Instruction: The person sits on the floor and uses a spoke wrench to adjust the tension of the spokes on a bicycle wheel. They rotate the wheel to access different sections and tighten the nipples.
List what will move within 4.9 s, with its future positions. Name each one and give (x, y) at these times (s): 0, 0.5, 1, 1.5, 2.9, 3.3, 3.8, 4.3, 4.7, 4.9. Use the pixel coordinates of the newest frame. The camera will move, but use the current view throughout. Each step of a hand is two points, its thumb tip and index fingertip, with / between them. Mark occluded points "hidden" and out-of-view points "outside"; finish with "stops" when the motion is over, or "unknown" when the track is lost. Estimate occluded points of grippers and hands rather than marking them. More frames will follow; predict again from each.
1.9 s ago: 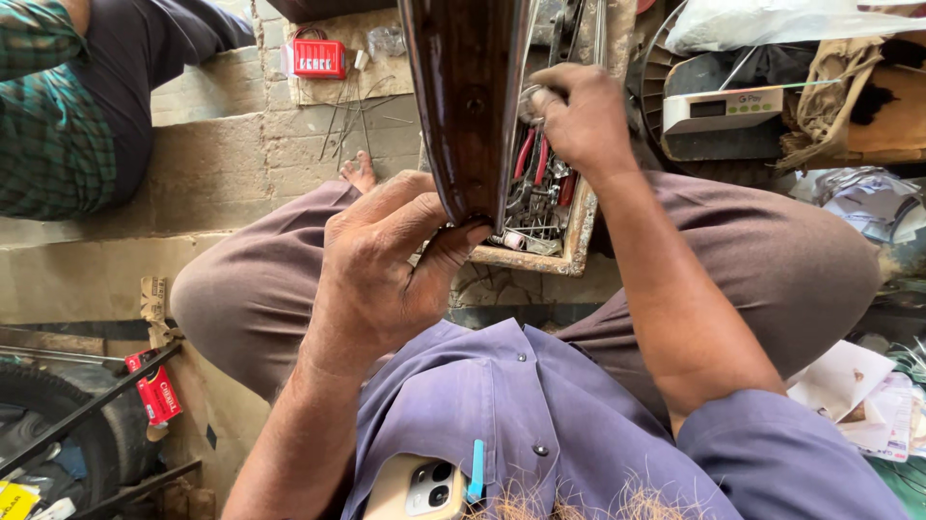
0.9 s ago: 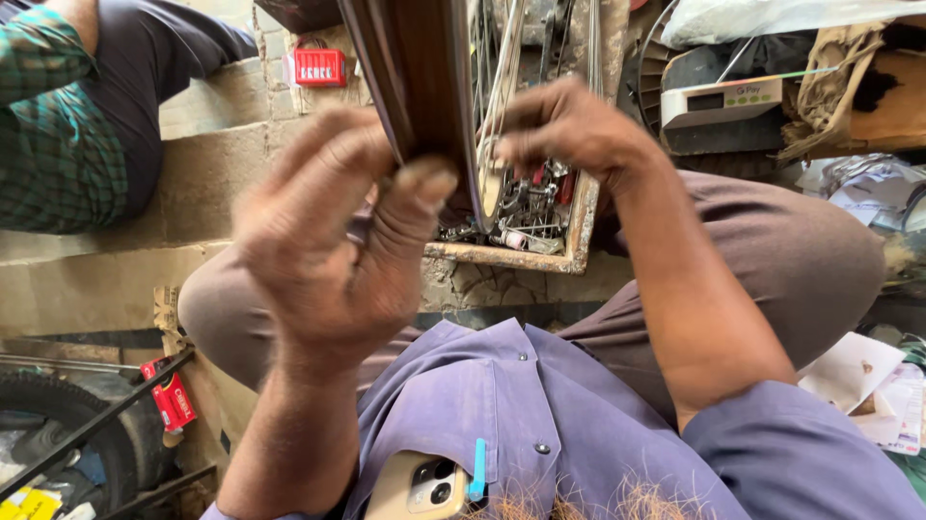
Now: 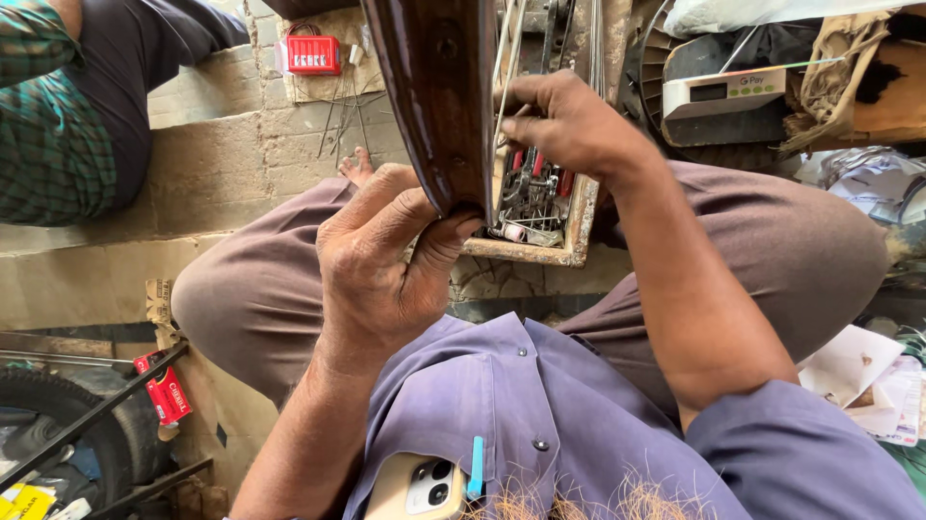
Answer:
bicycle wheel with rusty rim: (443, 98) (446, 99) (458, 100) (443, 103) (449, 107) (448, 109) stops
small round metal spoke wrench: (506, 127) (501, 110) (497, 149) (491, 132) (519, 115) (495, 125) (518, 114) (492, 125) stops
left hand: (482, 213)/(471, 192) (480, 211)/(473, 192) (490, 190)/(481, 170) (482, 203)/(473, 190) (488, 208)/(476, 190) (490, 205)/(478, 193) (494, 212)/(485, 190) (490, 210)/(477, 193) stops
right hand: (503, 127)/(492, 118) (475, 109)/(492, 111) (486, 151)/(489, 143) (499, 136)/(522, 141) (518, 122)/(516, 90) (490, 127)/(490, 122) (515, 112)/(503, 99) (484, 128)/(479, 123) (490, 134)/(481, 125) (491, 128)/(499, 112)

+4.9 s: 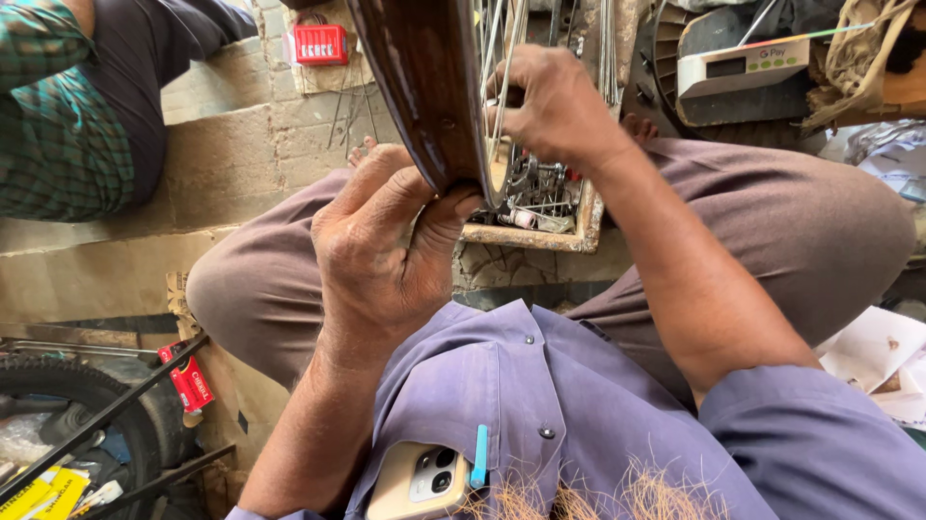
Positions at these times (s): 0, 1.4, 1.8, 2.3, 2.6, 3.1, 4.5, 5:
bicycle wheel with rusty rim: (434, 95) (419, 91) (415, 96) (411, 92) (452, 78) (460, 51) (507, 58) (515, 53)
small round metal spoke wrench: (493, 111) (510, 98) (492, 117) (500, 100) outside (616, 17) (575, 68) hidden
left hand: (479, 190)/(468, 175) (471, 207)/(477, 179) (470, 206)/(472, 189) (472, 221)/(468, 183) (390, 63)/(374, 31) (422, 86)/(408, 86) (437, 172)/(433, 162) (452, 185)/(453, 157)
right hand: (489, 111)/(496, 94) (512, 107)/(506, 83) (480, 128)/(496, 90) (498, 108)/(517, 110) outside (612, 17)/(610, 7) (543, 90)/(559, 90) (555, 73)/(564, 65)

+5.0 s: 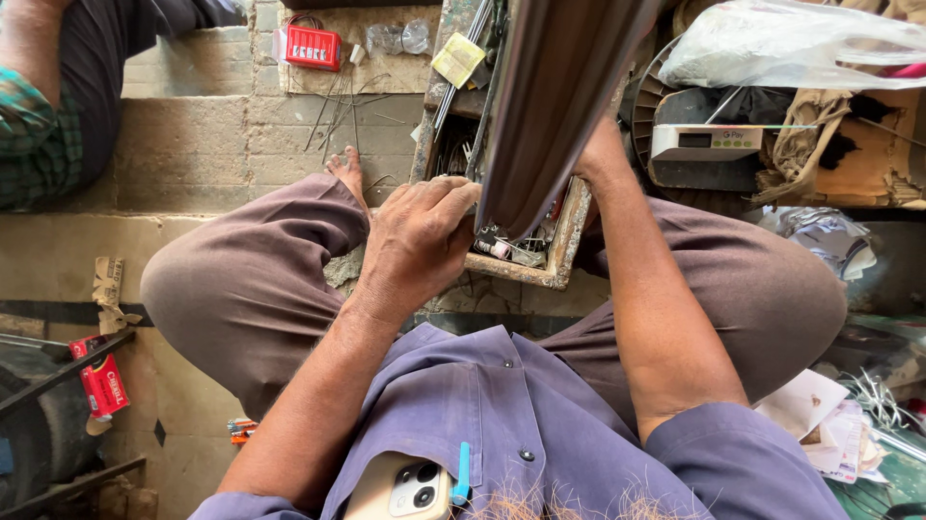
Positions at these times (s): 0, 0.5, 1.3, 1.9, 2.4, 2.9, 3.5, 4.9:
bicycle wheel with rusty rim: (553, 104) (572, 100) (570, 99) (569, 103) (541, 109) (538, 108) (565, 106) (551, 108)
left hand: (470, 213)/(478, 187) (471, 225)/(481, 192) (467, 224)/(476, 194) (470, 227)/(481, 191) (485, 252)/(436, 133) (497, 234)/(470, 180) (480, 226)/(477, 195) (497, 211)/(469, 179)
right hand: (553, 123)/(560, 116) (569, 101)/(567, 99) (573, 99)/(570, 101) (562, 101)/(562, 95) (558, 101)/(559, 93) (561, 103)/(562, 98) (543, 114)/(556, 96) (558, 107)/(551, 108)

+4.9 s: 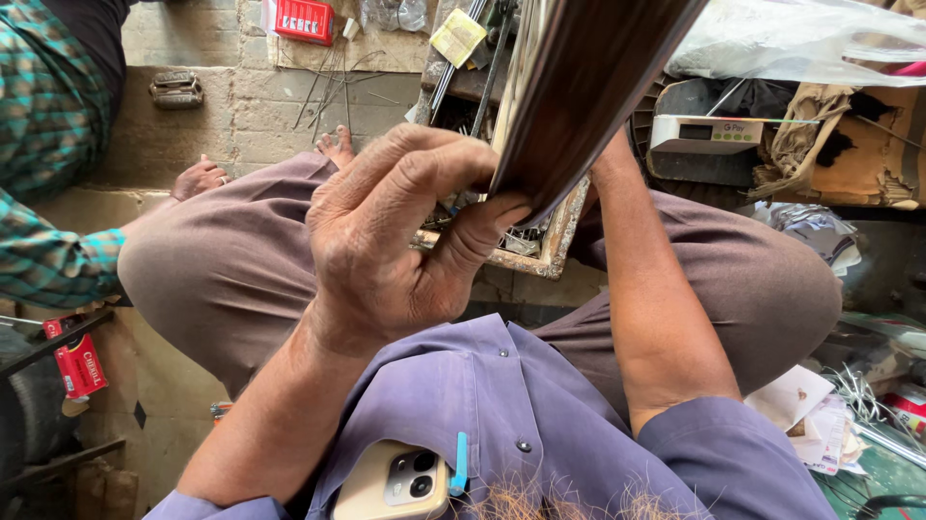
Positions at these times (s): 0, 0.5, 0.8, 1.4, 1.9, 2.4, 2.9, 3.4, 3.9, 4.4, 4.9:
bicycle wheel with rusty rim: (582, 95) (575, 97) (564, 99) (572, 104) (576, 108) (581, 109) (593, 114) (581, 110) (581, 109) (581, 93) (577, 90)
left hand: (515, 205)/(488, 169) (537, 200)/(509, 166) (538, 199)/(514, 164) (528, 202)/(506, 170) (536, 202)/(513, 169) (532, 202)/(502, 168) (548, 202)/(518, 171) (507, 135)/(492, 87) (526, 92)/(513, 38) (518, 65)/(510, 12) (497, 115)/(498, 67)
right hand: (563, 94)/(556, 94) (545, 91)/(559, 66) (528, 112)/(535, 102) (556, 99)/(555, 83) (554, 87)/(556, 65) (538, 110)/(550, 74) (541, 116)/(537, 107) (519, 148)/(521, 133) (539, 124)/(527, 104) (514, 127)/(506, 116) (536, 122)/(539, 121)

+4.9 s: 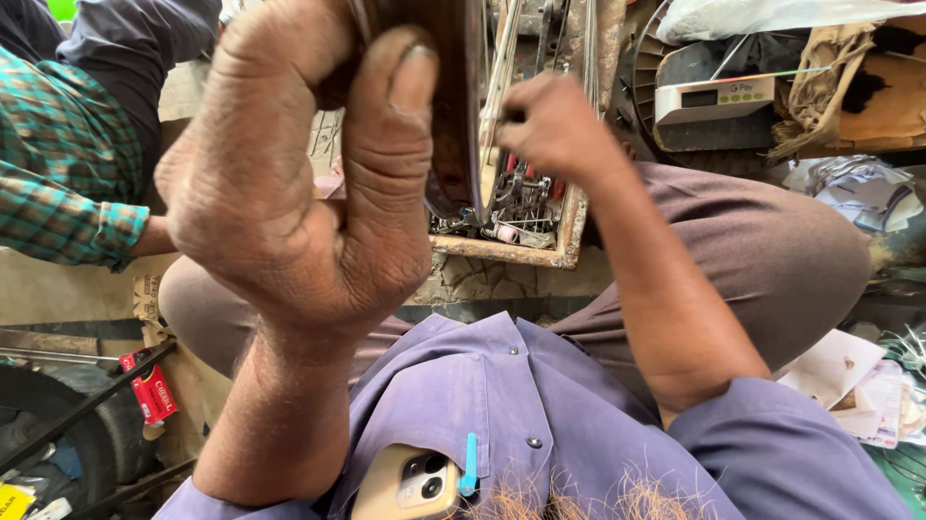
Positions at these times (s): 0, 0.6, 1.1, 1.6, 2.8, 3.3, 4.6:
bicycle wheel with rusty rim: (451, 90) (434, 100) (455, 70) (485, 11) (505, 39) (527, 71) (505, 79)
small round metal spoke wrench: (501, 123) (499, 130) hidden hidden (602, 67) hidden hidden
left hand: (380, 122)/(374, 81) (450, 164)/(432, 142) (449, 188)/(441, 156) (461, 201)/(451, 174) (422, 95)/(446, 110) (414, 204)/(408, 192) (479, 218)/(473, 188)
right hand: (515, 119)/(518, 118) (498, 141)/(480, 118) (481, 164)/(467, 133) (477, 150)/(492, 135) (613, 38)/(612, 21) (551, 122)/(548, 124) (532, 121)/(542, 121)

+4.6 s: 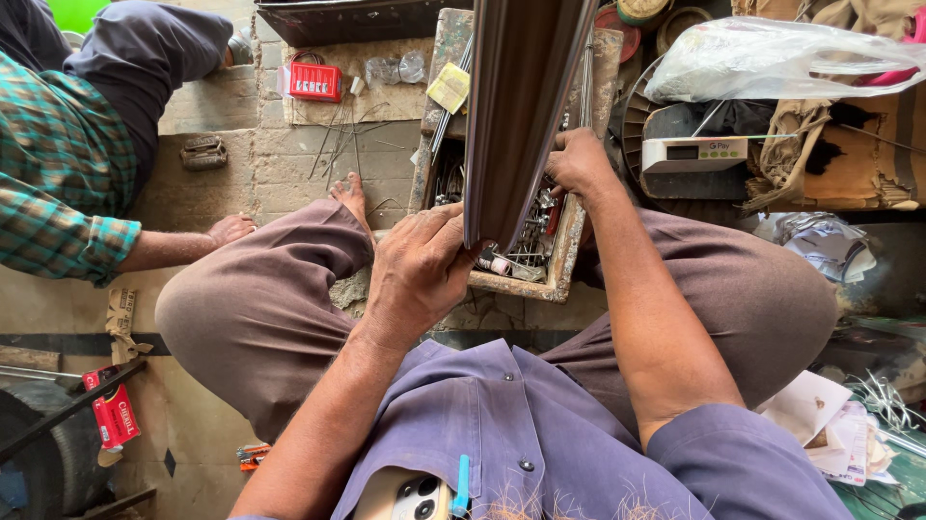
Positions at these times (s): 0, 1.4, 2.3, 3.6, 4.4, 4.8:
left hand: (486, 242)/(484, 212) (473, 239)/(472, 186) (481, 240)/(481, 204) (503, 237)/(470, 188) (488, 227)/(470, 201) (464, 242)/(470, 207)

